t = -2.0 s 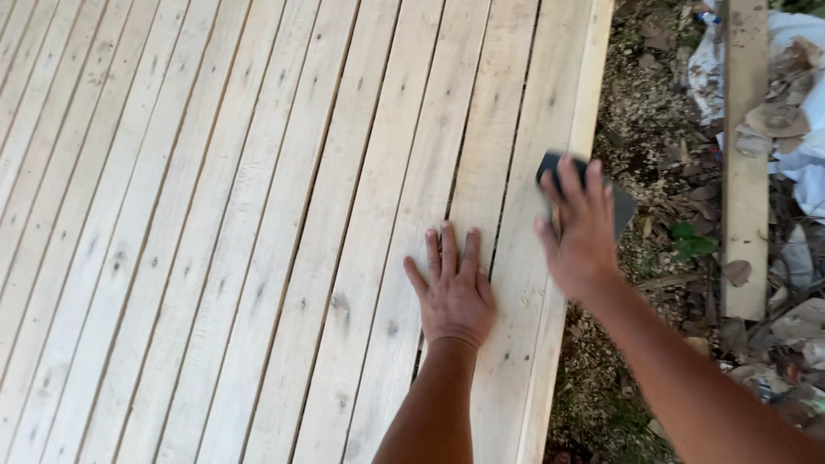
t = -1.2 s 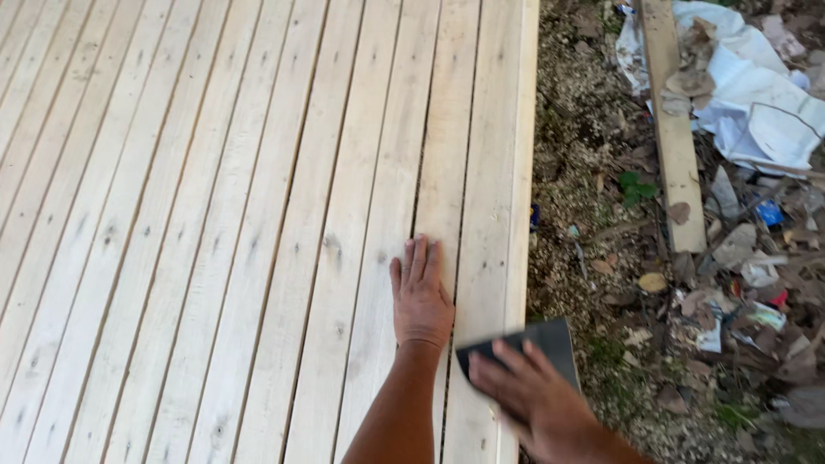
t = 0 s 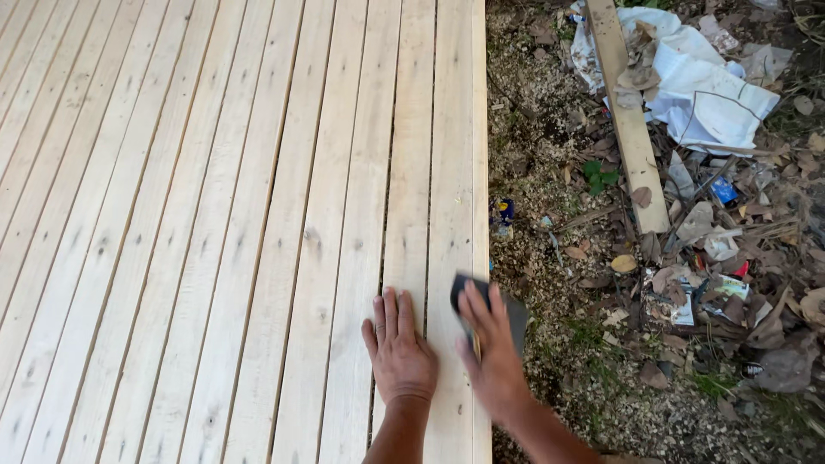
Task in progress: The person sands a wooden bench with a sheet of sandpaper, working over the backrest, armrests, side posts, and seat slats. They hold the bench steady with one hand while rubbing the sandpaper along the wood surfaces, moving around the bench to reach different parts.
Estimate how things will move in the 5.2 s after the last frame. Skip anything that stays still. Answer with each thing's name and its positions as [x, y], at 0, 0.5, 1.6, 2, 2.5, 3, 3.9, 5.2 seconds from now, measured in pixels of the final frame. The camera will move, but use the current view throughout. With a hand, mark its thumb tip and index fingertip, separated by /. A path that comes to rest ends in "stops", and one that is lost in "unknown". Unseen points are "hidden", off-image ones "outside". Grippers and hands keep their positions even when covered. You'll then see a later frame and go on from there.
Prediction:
dark gray sandpaper sheet: [490, 313] [472, 292] [504, 405] [507, 368] [512, 374] [517, 361] [521, 283] [525, 365]
left hand: [413, 330]/[400, 291] [414, 331]/[397, 290] [415, 336]/[399, 291] [415, 335]/[400, 291] [417, 335]/[400, 291] [449, 326]/[403, 288] [454, 327]/[405, 292] [444, 313]/[407, 280]
right hand: [464, 355]/[467, 316] [462, 343]/[481, 297] [490, 364]/[498, 330] [504, 352]/[479, 370] [504, 357]/[475, 357] [514, 336]/[486, 336] [512, 271]/[487, 276] [519, 375]/[489, 386]

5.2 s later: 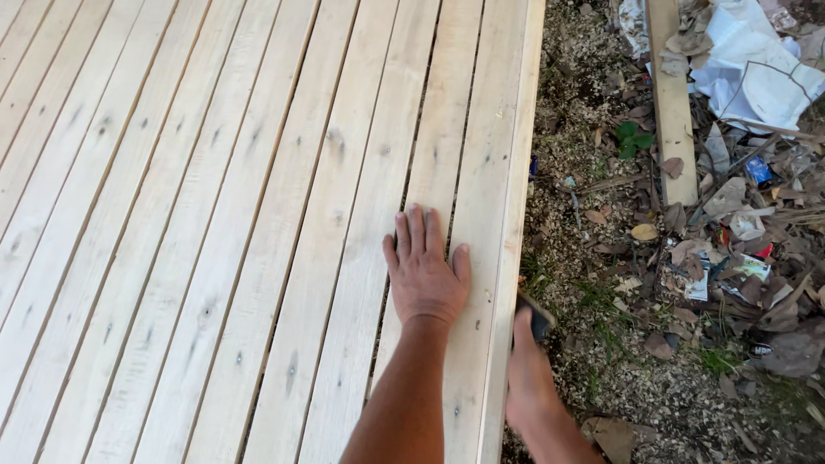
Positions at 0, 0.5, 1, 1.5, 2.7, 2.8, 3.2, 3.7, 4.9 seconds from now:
dark gray sandpaper sheet: [534, 318] [532, 372] [519, 427] outside [483, 356] [512, 361] [470, 404] [486, 367] outside
left hand: [463, 247]/[428, 209] [465, 341]/[437, 298] [461, 400]/[436, 355] [461, 392]/[436, 347] [423, 407]/[429, 356] [408, 433]/[417, 382] [404, 440]/[398, 392] [416, 449]/[403, 399] outside/[392, 437]
right hand: [527, 326]/[492, 337] [525, 366]/[490, 371] [518, 398]/[487, 404] [499, 429]/[477, 437] [465, 403]/[482, 354] [461, 396]/[475, 347] [451, 451]/[459, 400] [470, 406]/[490, 353] outside

